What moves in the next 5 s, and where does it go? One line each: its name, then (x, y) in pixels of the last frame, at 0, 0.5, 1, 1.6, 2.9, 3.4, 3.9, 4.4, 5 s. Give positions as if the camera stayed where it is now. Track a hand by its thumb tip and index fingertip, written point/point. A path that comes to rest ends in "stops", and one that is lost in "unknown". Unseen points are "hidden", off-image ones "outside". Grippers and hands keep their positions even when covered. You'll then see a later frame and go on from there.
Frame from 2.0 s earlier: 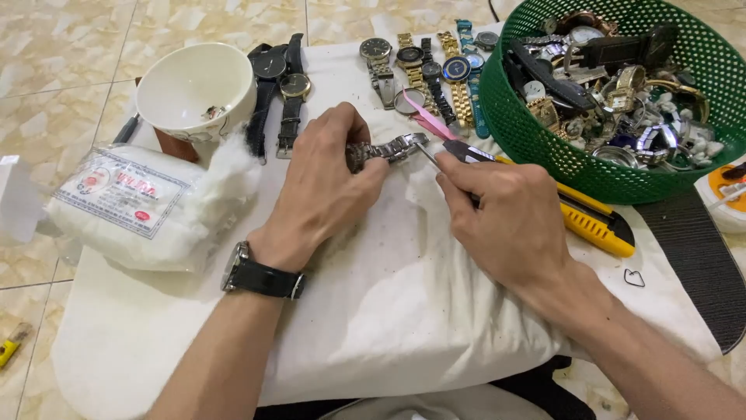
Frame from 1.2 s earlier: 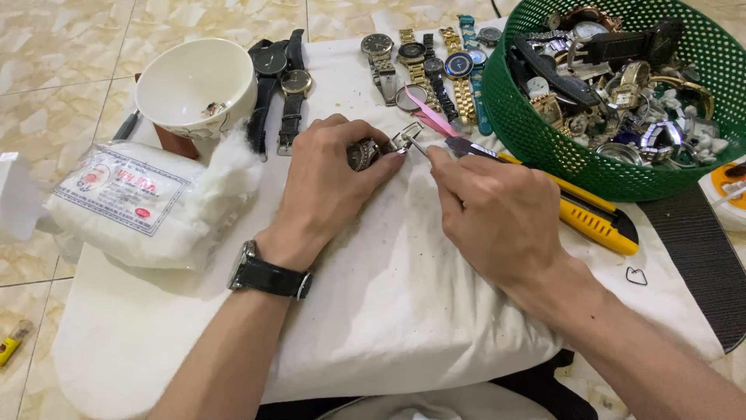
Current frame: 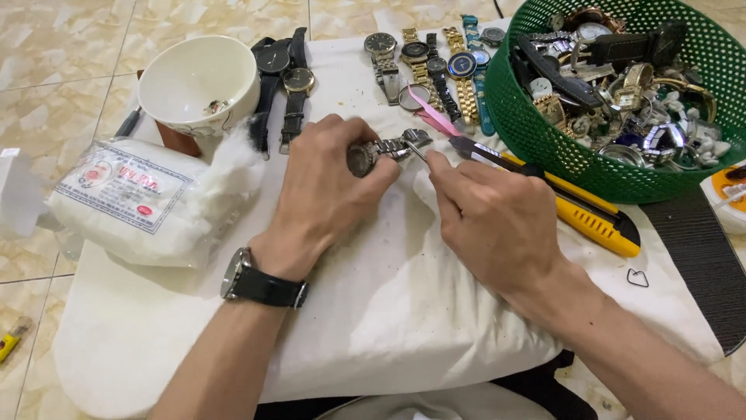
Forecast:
silver metal-band wristwatch: (366, 157) (375, 156) (387, 147) (378, 141) (368, 158) (362, 161) (362, 162) (364, 153) (381, 105)
metal tweezers: (424, 159) (438, 144) (452, 132) (437, 138) (428, 152) (412, 161) (402, 166) (409, 167) (423, 134)
left hand: (389, 158)/(371, 139) (401, 153)/(391, 142) (408, 159)/(389, 134) (392, 153)/(372, 127) (388, 170)/(371, 141) (382, 172)/(356, 151) (383, 177)/(362, 145) (380, 166)/(364, 133) (354, 80)/(399, 87)
right hand: (436, 183)/(427, 158) (452, 171)/(443, 145) (464, 156)/(454, 132) (449, 163)/(442, 142) (435, 167)/(434, 165) (425, 182)/(416, 166) (419, 188)/(404, 166) (418, 181)/(416, 185) (434, 155)/(427, 121)

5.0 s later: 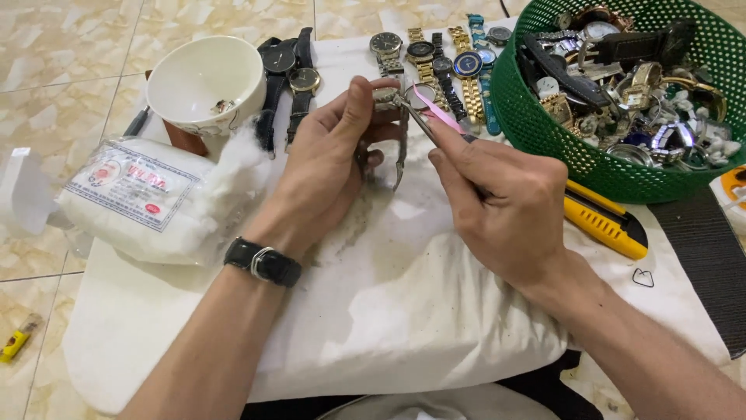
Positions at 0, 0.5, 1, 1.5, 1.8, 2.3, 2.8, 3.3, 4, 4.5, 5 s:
silver metal-band wristwatch: (387, 103) (383, 101) (374, 117) (370, 122) (370, 123) (371, 122) (372, 123) (395, 118) (391, 124) (378, 116) (371, 113)
metal tweezers: (429, 132) (404, 140) (411, 147) (405, 149) (401, 150) (400, 155) (402, 152) (434, 146) (444, 139) stops
left hand: (361, 78)/(405, 85) (340, 69)/(405, 81) (350, 98)/(392, 105) (342, 99)/(386, 109) (346, 100)/(386, 109) (347, 104)/(388, 110) (351, 103)/(388, 113) (368, 83)/(420, 111) (381, 91)/(411, 112) (407, 112)/(414, 94) (405, 115)/(401, 93)
right hand: (440, 153)/(433, 119) (424, 166)/(417, 135) (425, 168)/(419, 140) (421, 169)/(413, 142) (417, 173)/(407, 149) (417, 176)/(401, 146) (417, 173)/(404, 142) (440, 164)/(430, 136) (452, 154)/(436, 125) (454, 154)/(444, 124) (449, 152)/(444, 124)

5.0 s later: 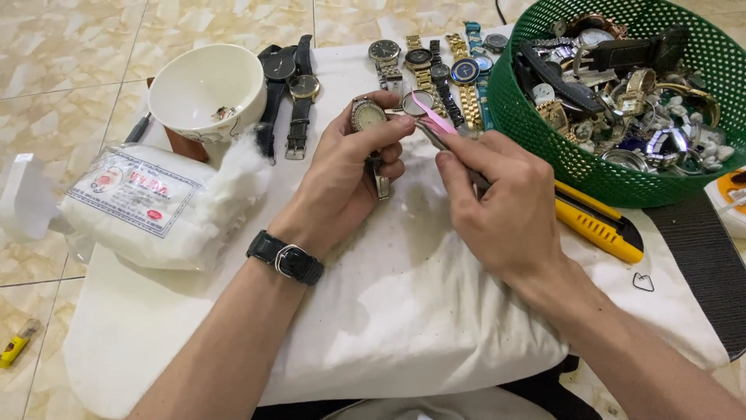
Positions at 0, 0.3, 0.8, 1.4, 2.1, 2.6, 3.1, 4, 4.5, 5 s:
silver metal-band wristwatch: (369, 119) (372, 118) (372, 123) (368, 127) (375, 134) (376, 136) (376, 130) (403, 116) stops
left hand: (403, 122)/(399, 99) (395, 115)/(407, 102) (397, 104)/(408, 126) (395, 106)/(413, 114) (397, 100)/(413, 125) (399, 103)/(410, 127) (359, 85)/(399, 121) (375, 84)/(423, 99) (368, 90)/(411, 109) (369, 90)/(411, 109)

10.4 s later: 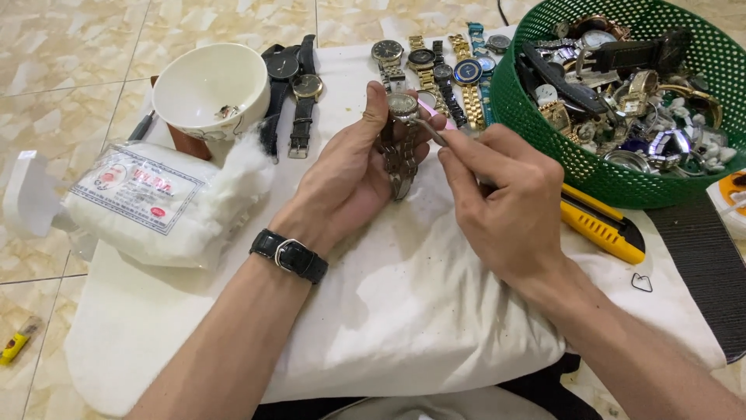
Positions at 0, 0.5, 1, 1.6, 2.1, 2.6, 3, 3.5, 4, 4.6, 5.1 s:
metal tweezers: (438, 138) (438, 140) (436, 139) (435, 138) (434, 139) (432, 137) (427, 132) (430, 127) (426, 126) stops
left hand: (370, 87)/(414, 110) (364, 91)/(410, 101) (362, 88)/(410, 101) (363, 89)/(411, 99) (363, 88)/(411, 102) (361, 90)/(408, 98) (358, 88)/(404, 100) (355, 84)/(403, 96) (356, 84)/(399, 100) (357, 86)/(403, 100) (357, 91)/(402, 95)
right hand: (447, 152)/(442, 125) (448, 153)/(443, 125) (444, 153)/(439, 124) (444, 152)/(439, 125) (440, 154)/(436, 124) (439, 150)/(436, 121) (437, 145)/(430, 119) (438, 137)/(431, 114) (438, 139)/(434, 114) (437, 144)/(430, 116) (436, 145)/(427, 114)

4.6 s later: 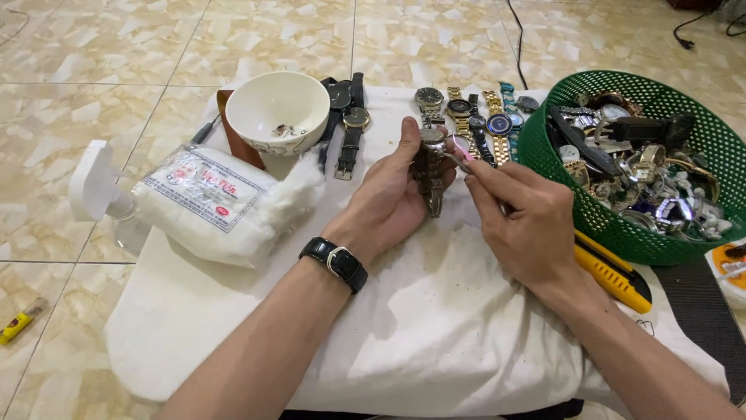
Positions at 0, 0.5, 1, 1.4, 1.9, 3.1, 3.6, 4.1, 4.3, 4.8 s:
silver metal-band wristwatch: (431, 145) (428, 146) (433, 147) (433, 145) (432, 153) (439, 153) (440, 158) stops
left hand: (405, 122)/(443, 139) (402, 126)/(441, 135) (410, 123)/(451, 133) (406, 122)/(450, 134) (409, 118)/(444, 143) (426, 129)/(459, 161) (428, 134)/(451, 153) (420, 127)/(441, 143) (418, 126)/(440, 140) (419, 124)/(435, 142)

